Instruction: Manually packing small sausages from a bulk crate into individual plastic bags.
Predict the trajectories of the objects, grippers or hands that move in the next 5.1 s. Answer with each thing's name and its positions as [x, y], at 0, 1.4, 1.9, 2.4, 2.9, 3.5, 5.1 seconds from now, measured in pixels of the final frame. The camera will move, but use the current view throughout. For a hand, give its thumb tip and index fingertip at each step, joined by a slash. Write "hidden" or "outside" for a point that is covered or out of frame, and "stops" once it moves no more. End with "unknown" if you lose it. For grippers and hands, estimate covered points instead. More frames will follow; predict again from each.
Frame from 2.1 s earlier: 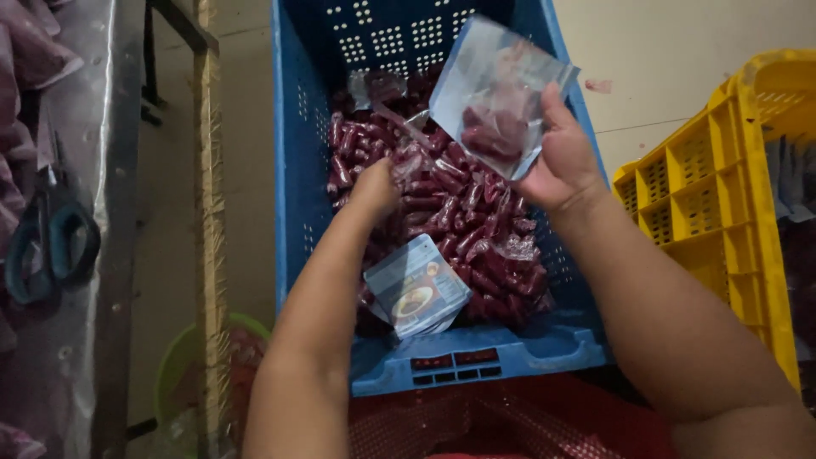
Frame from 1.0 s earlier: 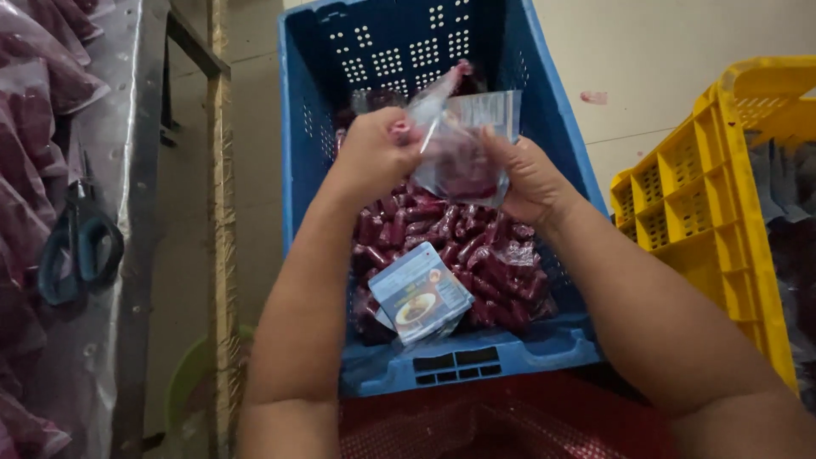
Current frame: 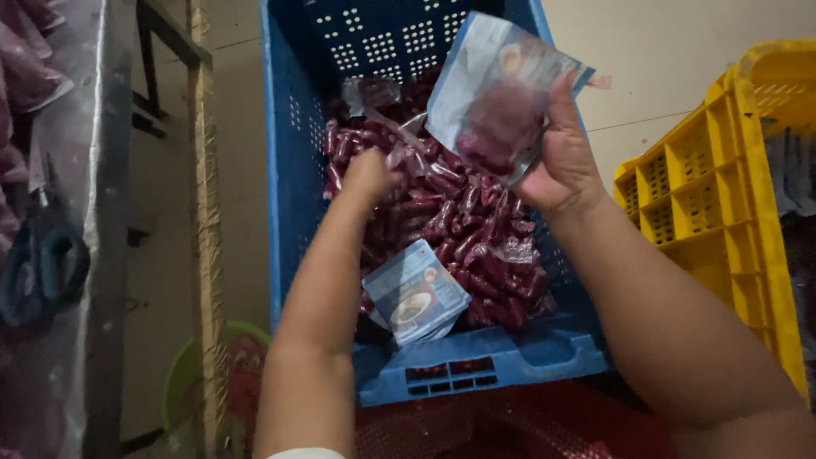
clear and blue printed plastic pouch: [504, 99] [455, 159] [468, 144] [477, 128] [462, 137] [448, 160] [520, 118]
strip of clear sausage casing: [400, 158] [427, 97] [378, 74] [395, 194] [321, 86] [387, 97] hidden
small dark red sausage: hidden hidden hidden hidden [374, 122] [429, 148] hidden
left hand: [399, 174]/[391, 175] [436, 149]/[421, 139] [406, 157]/[395, 126] [404, 225]/[386, 221] [368, 128]/[359, 110] [432, 148]/[414, 144] unknown
right hand: [566, 75]/[506, 73] [462, 134]/[454, 138] [481, 123]/[464, 122] [542, 87]/[480, 83] [534, 87]/[465, 95] [456, 137]/[442, 140] [570, 97]/[512, 69]

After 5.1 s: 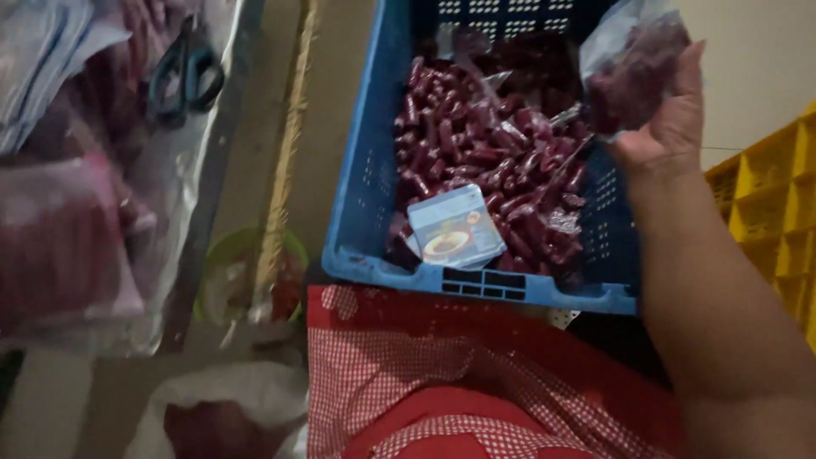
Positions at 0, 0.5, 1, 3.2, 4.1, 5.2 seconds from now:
clear and blue printed plastic pouch: [634, 66] [632, 73] [638, 71] [579, 84] outside hidden
right hand: [699, 43]/[638, 21] [686, 49]/[640, 28] [697, 48]/[652, 25] [606, 66]/[590, 60] [719, 37]/[641, 44] [654, 58]/[626, 60]

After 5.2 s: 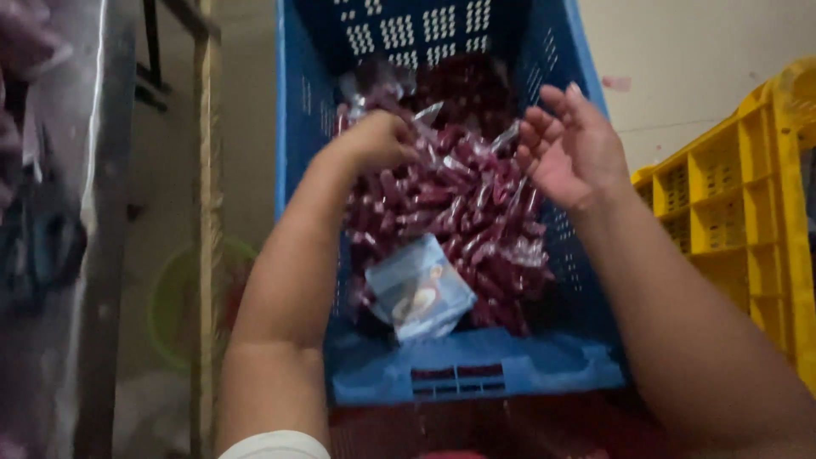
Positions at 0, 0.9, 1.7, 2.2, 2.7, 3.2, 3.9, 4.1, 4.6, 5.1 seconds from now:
clear and blue printed plastic pouch: [420, 286] [409, 251] [473, 170] [500, 153] [505, 173] [495, 178] [488, 156] [480, 140] [464, 148] [465, 136]
small dark red sausage: hidden hidden hidden hidden hidden [445, 153] [448, 163] [449, 166] stops
left hand: [415, 159]/[410, 158] [397, 223]/[404, 218] [470, 176]/[458, 164] [457, 195]/[456, 187] [452, 199]/[439, 194] [448, 164]/[437, 136] [471, 171]/[460, 173] [464, 198]/[463, 182] [452, 182]/[434, 168] [435, 165]/[417, 170]
right hand: [572, 90]/[545, 93] [470, 172]/[464, 165] [452, 178]/[466, 183] [512, 144]/[508, 145] [517, 140]/[499, 124] [488, 138]/[481, 120] [487, 128]/[472, 118] [452, 161]/[441, 113] [467, 159]/[468, 146] [469, 155]/[476, 146]

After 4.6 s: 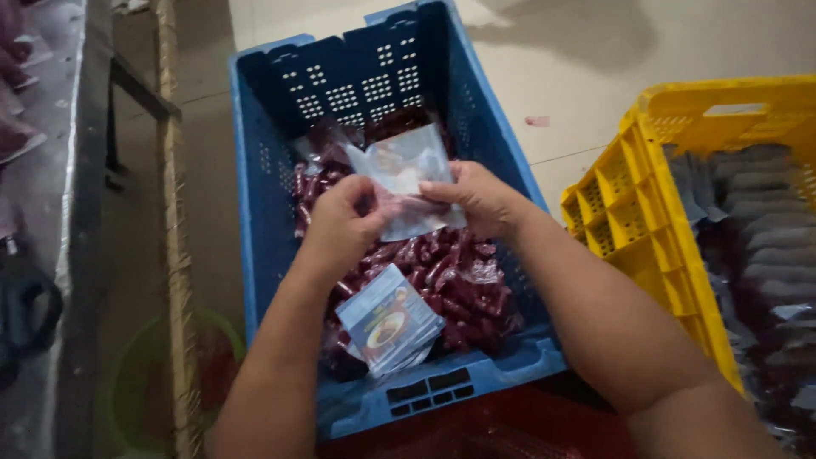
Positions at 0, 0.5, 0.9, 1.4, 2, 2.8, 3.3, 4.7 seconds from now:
clear and blue printed plastic pouch: [408, 182] [408, 172] [430, 138] [430, 141] [415, 158] [410, 167] [414, 171] [428, 151]
small dark red sausage: [400, 204] [398, 203] [434, 185] [429, 184] [418, 200] [419, 206] [423, 212] [435, 192]
small dark red sausage: hidden hidden hidden [388, 223] [344, 167] [365, 174] [404, 192] [436, 174]
left hand: [401, 212]/[385, 203] [385, 200]/[370, 206] [415, 240]/[406, 232] [398, 242]/[389, 225] [347, 166]/[337, 146] [363, 172]/[343, 165] [410, 187]/[395, 189] [352, 183]/[344, 161]
right hand: [412, 191]/[413, 181] [414, 189]/[419, 181] [434, 160]/[434, 159] [438, 171]/[433, 155] [433, 138]/[412, 158] [426, 149]/[412, 167] [416, 158]/[415, 168] [455, 124]/[434, 143]

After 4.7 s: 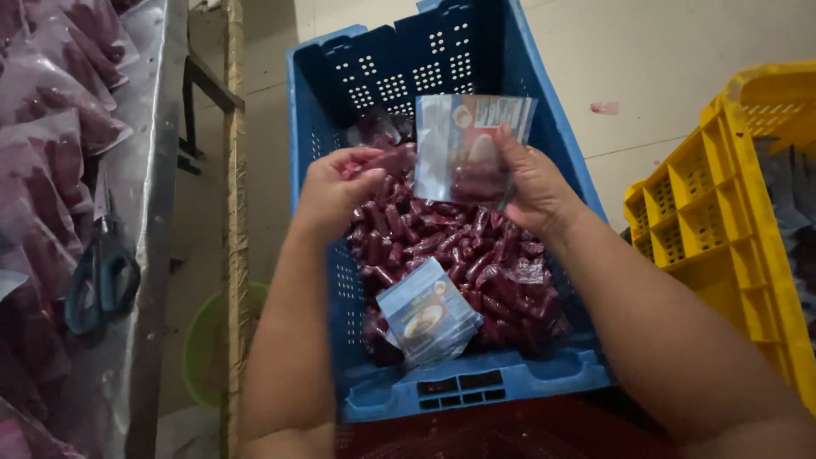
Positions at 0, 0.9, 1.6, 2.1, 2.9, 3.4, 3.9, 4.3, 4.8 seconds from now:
clear and blue printed plastic pouch: [472, 148] [496, 137] [500, 132] [484, 147] [454, 167] [485, 147] [499, 137] [513, 114] [514, 120]
small dark red sausage: [390, 159] [469, 149] hidden hidden hidden hidden hidden hidden hidden
left hand: [394, 179]/[386, 156] [465, 153]/[450, 142] [493, 127]/[491, 125] [455, 152]/[446, 134] [417, 145]/[399, 137] [483, 138]/[458, 129] [466, 96]/[493, 77] [416, 111]/[422, 114] [430, 190]/[422, 183]
right hand: [501, 120]/[478, 139] [513, 124]/[481, 119] [546, 107]/[491, 123] [512, 121]/[482, 130] [466, 152]/[463, 149] [516, 114]/[476, 125] [508, 127]/[476, 116] [574, 95]/[520, 84] [549, 109]/[514, 98]

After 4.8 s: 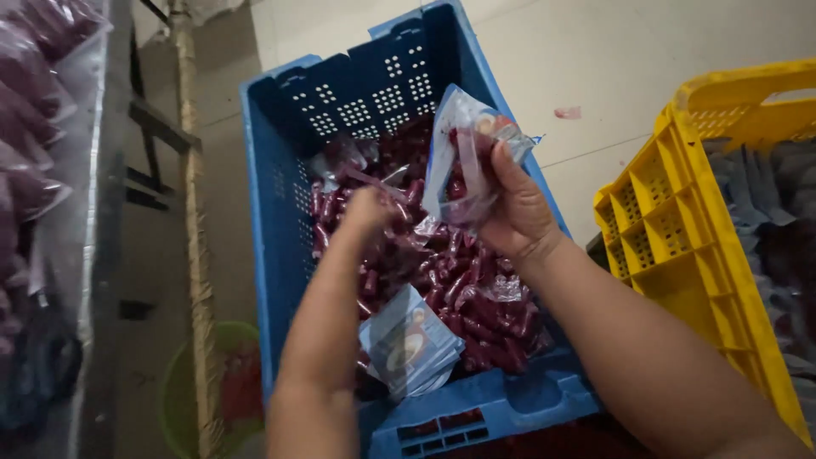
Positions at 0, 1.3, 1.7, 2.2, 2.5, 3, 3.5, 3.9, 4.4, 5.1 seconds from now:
clear and blue printed plastic pouch: [472, 156] [450, 199] [450, 194] [449, 189] [451, 191] [431, 196] [426, 215] [437, 202] [438, 207] [426, 225]
small dark red sausage: hidden hidden hidden [404, 145] [443, 150] [435, 163] hidden hidden hidden hidden
left hand: [402, 217]/[393, 210] [425, 196]/[425, 193] [380, 173]/[357, 147] [435, 146]/[432, 138] [449, 186]/[440, 140] [414, 182]/[415, 165] [397, 174]/[379, 165] outside outside [301, 425]/[259, 385]
right hand: [505, 144]/[470, 134] [470, 176]/[441, 181] [473, 163]/[449, 165] [468, 163]/[447, 159] [465, 169]/[441, 161] [430, 196]/[420, 178] [440, 182]/[418, 182] [455, 180]/[427, 164] [447, 199]/[441, 184] [447, 202]/[424, 194]

